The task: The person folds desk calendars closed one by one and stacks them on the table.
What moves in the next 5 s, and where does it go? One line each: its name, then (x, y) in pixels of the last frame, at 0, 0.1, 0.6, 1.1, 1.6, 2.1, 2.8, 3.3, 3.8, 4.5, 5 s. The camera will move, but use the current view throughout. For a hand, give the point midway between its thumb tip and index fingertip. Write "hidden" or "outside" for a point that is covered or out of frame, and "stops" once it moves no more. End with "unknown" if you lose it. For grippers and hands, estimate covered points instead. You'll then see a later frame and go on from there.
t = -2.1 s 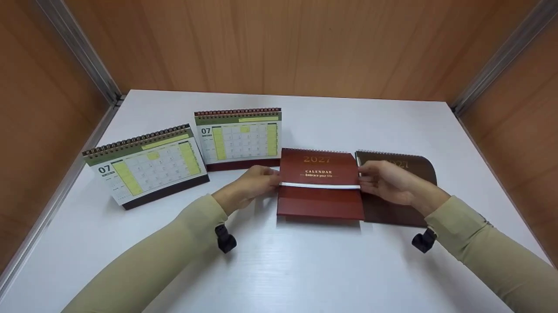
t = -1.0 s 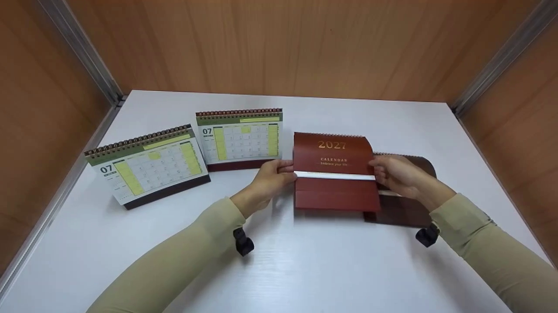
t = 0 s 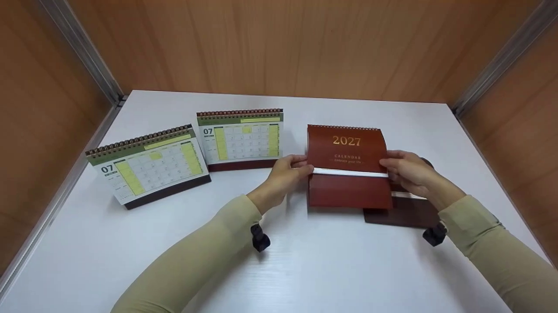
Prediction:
red 2027 desk calendar: (349, 167) (350, 166) (360, 168) (373, 172) (385, 176) (395, 180) (401, 186) stops
left hand: (307, 163) (309, 161) (320, 162) (332, 167) (345, 171) (354, 178) (362, 185) (363, 187) (362, 186) (363, 185) (337, 177)
right hand: (377, 157) (378, 157) (388, 159) (396, 161) (410, 164) (421, 168) (425, 178) (424, 180) (425, 179) (425, 179) (430, 158)

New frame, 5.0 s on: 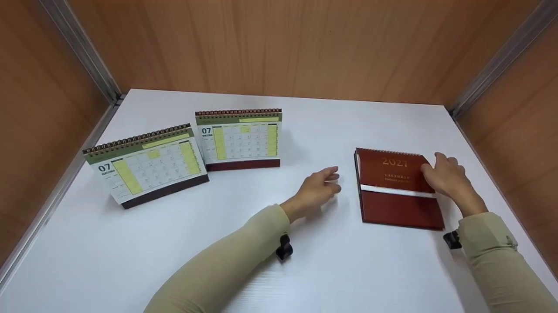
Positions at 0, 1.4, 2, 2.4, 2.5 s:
left hand: (335, 177) (233, 147) (222, 151) (222, 152) unknown
right hand: (428, 158) (325, 137) (288, 127) (277, 123) unknown

